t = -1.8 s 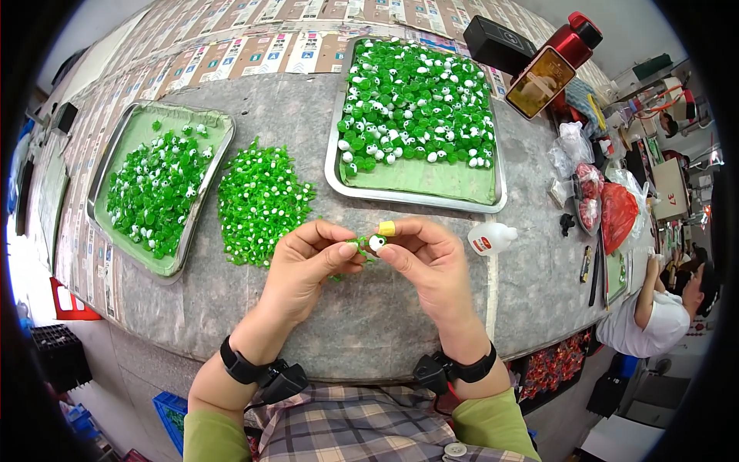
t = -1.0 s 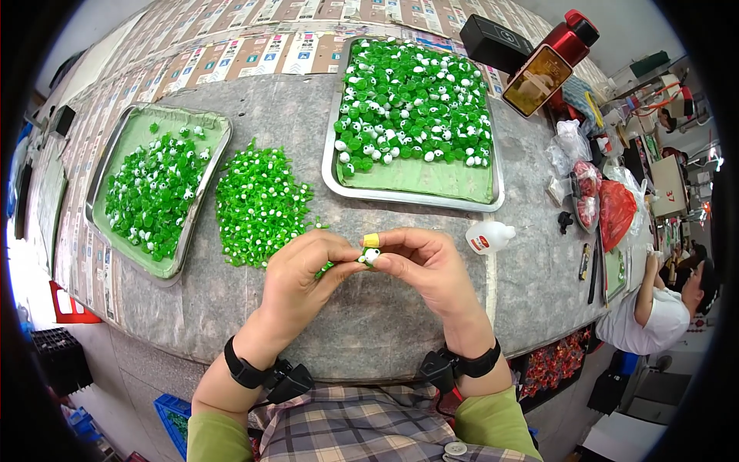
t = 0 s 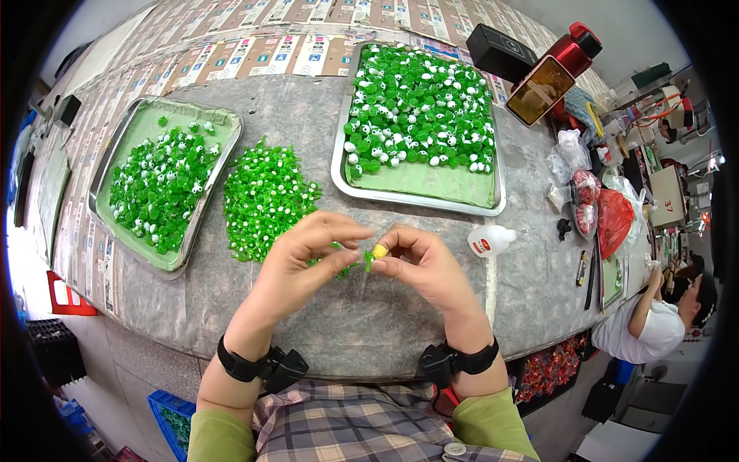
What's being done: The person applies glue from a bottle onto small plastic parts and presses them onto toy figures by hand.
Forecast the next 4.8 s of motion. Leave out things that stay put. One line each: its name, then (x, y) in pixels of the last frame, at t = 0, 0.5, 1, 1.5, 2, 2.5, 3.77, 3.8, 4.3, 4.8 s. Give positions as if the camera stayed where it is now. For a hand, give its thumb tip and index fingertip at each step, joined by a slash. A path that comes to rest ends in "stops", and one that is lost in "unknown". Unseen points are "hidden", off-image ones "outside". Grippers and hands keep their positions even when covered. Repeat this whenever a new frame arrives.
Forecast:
white glue bottle with red label: (490, 240) (490, 240) (497, 226) (470, 251) (460, 259) (465, 254) (500, 230) (499, 232) (496, 246) (496, 246)
small green plastic sprig: (368, 260) (354, 240) (361, 245) (362, 242) (364, 246) hidden (358, 238) (358, 237) (361, 236) (354, 231)
right hand: (376, 264)/(380, 257) (535, 238)/(545, 228) (485, 237)/(496, 210) (458, 281)/(495, 230) (436, 285)/(477, 240) (464, 280)/(486, 234) (499, 234)/(513, 210) (494, 238)/(509, 213) (522, 229)/(545, 212) (368, 173)/(366, 160)

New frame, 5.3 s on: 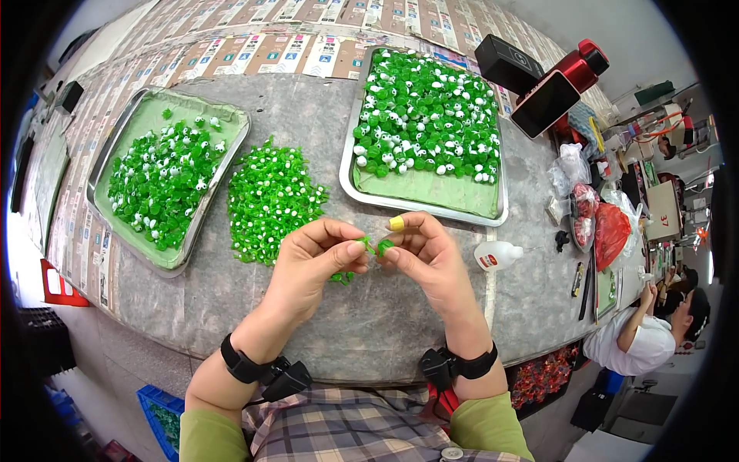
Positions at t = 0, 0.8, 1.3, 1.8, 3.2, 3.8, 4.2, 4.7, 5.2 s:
small green plastic sprig: (367, 244) (365, 247) (371, 253) (374, 250) (374, 262) (375, 263) (371, 259) (329, 219) hidden
panda figure on green base: (385, 247) (383, 260) (384, 264) (392, 250) (383, 259) (384, 260) (380, 257) (333, 214) hidden
left hand: (354, 243)/(357, 236) (353, 244)/(358, 237) (358, 251)/(362, 243) (360, 250)/(362, 243) (367, 269)/(366, 259) (370, 270)/(370, 261) (369, 267)/(365, 260) (322, 226)/(316, 220) (350, 257)/(360, 240)
right hand: (393, 250)/(390, 233) (389, 265)/(386, 245) (388, 273)/(383, 252) (397, 262)/(396, 239) (394, 267)/(389, 251) (392, 261)/(381, 246) (389, 257)/(377, 247) (381, 256)/(379, 243) (377, 265)/(382, 257)

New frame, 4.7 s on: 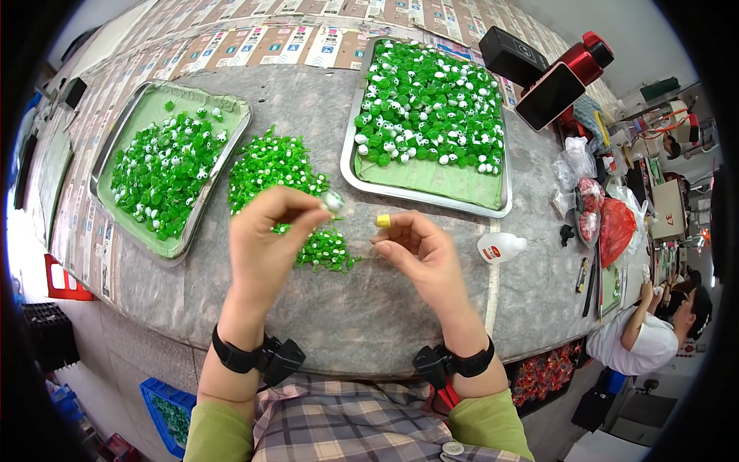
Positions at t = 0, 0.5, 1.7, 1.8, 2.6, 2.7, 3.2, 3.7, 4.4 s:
white glue bottle with red label: (500, 247) (500, 247) (493, 232) (486, 235) (465, 250) (466, 250) (471, 244) (468, 249) (501, 237)
small green plastic sprig: hidden (367, 249) (363, 234) (361, 235) (364, 237) (364, 236) (362, 235) (359, 232) (358, 228)
left hand: (322, 214)/(316, 207) (350, 246)/(360, 228) (349, 231)/(355, 227) (349, 231)/(354, 228) (351, 233)/(355, 233) (350, 232)/(354, 234) (348, 234)/(352, 236) (351, 232)/(352, 221) (348, 228)/(350, 218)
right hand: (382, 245)/(380, 232) (379, 255)/(384, 247) (478, 249)/(506, 214) (479, 251)/(505, 218) (442, 275)/(480, 234) (440, 274)/(477, 231) (455, 267)/(487, 229) (457, 271)/(487, 231) (495, 244)/(507, 220)

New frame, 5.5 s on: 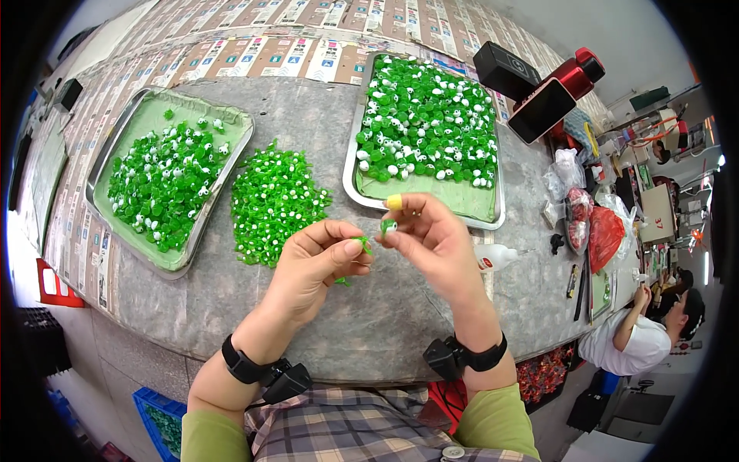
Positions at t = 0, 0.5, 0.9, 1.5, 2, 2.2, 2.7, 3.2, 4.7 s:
small green plastic sprig: (365, 244) (377, 253) (380, 253) (383, 263) (383, 261) (296, 194) hidden hidden hidden
panda figure on green base: (388, 226) (394, 257) (399, 255) (392, 261) (391, 259) (303, 187) hidden hidden hidden
left hand: (356, 242)/(361, 235) (367, 250)/(371, 243) (368, 250)/(370, 245) (375, 269)/(375, 260) (374, 268)/(372, 258) (289, 207)/(280, 196) (286, 198)/(279, 179) (338, 231)/(327, 223) (364, 246)/(369, 239)
right hand: (399, 233)/(400, 203) (399, 267)/(396, 247) (405, 266)/(406, 243) (400, 267)/(394, 245) (398, 262)/(389, 246) (389, 262)/(384, 241) (363, 291)/(361, 275) (433, 246)/(439, 240) (488, 286)/(510, 250)

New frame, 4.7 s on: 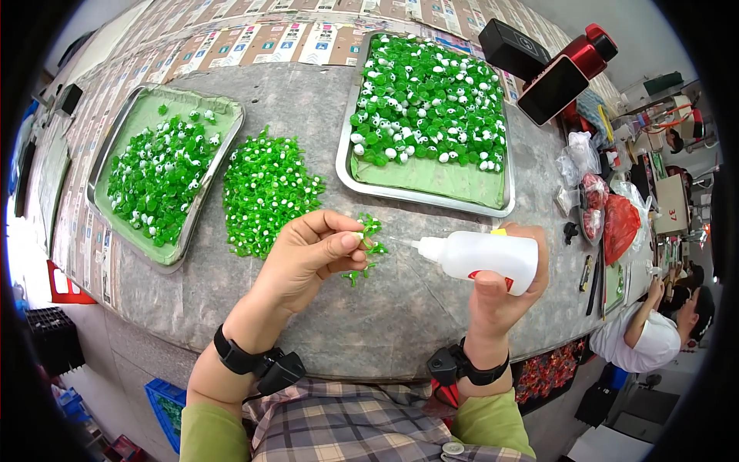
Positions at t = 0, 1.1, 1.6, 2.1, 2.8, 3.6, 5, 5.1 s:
white glue bottle with red label: (483, 259) (475, 252) (473, 257) (526, 218) (519, 238) stops
small green plastic sprig: (360, 237) (359, 237) (359, 233) (355, 229) (350, 226) (350, 219) (366, 239) (368, 239)
left hand: (350, 236)/(356, 228) (351, 235)/(355, 234) (353, 239)/(354, 225) (348, 234)/(348, 223) (343, 229)/(345, 218) (340, 225)/(342, 214) (352, 235)/(358, 228) (352, 235)/(358, 228)
right hand: (480, 284)/(510, 240) (456, 273)/(490, 240) (463, 271)/(489, 244) (527, 224)/(536, 205) (405, 168)/(406, 140) (443, 151)/(441, 136) (393, 256)/(391, 231) (394, 255)/(393, 231)

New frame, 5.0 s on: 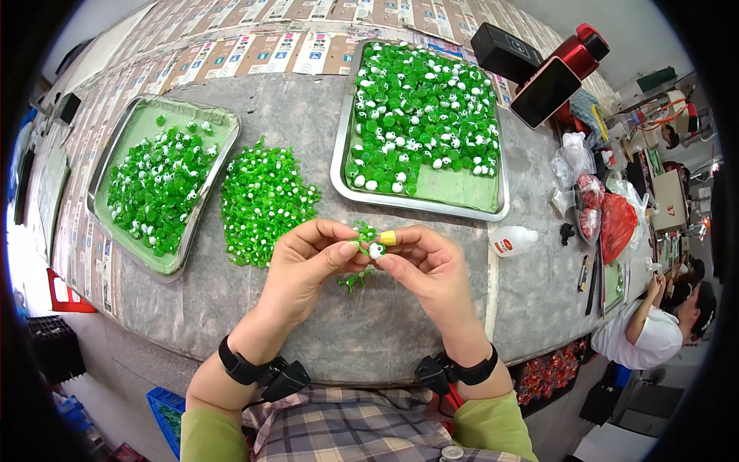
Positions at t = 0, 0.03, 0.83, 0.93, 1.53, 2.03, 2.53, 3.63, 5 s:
white glue bottle with red label: (512, 240) (512, 240) (512, 240) (512, 240) (512, 240) (512, 240) (512, 240) (522, 233) (462, 264)
small green plastic sprig: hidden hidden hidden hidden hidden hidden (363, 274) (352, 247) (351, 246)
left hand: (347, 243)/(353, 235) (348, 243)/(353, 235) (362, 263)/(364, 252) (362, 263)/(364, 253) (361, 263)/(361, 254) (351, 252)/(350, 245) (207, 191)/(232, 170) (345, 246)/(348, 235) (339, 244)/(343, 246)
right hand: (387, 262)/(385, 238) (389, 261)/(387, 238) (390, 264)/(385, 244) (389, 263)/(382, 242) (386, 257)/(373, 240) (390, 253)/(380, 236) (377, 275)/(381, 265) (510, 239)/(520, 220) (437, 286)/(480, 247)

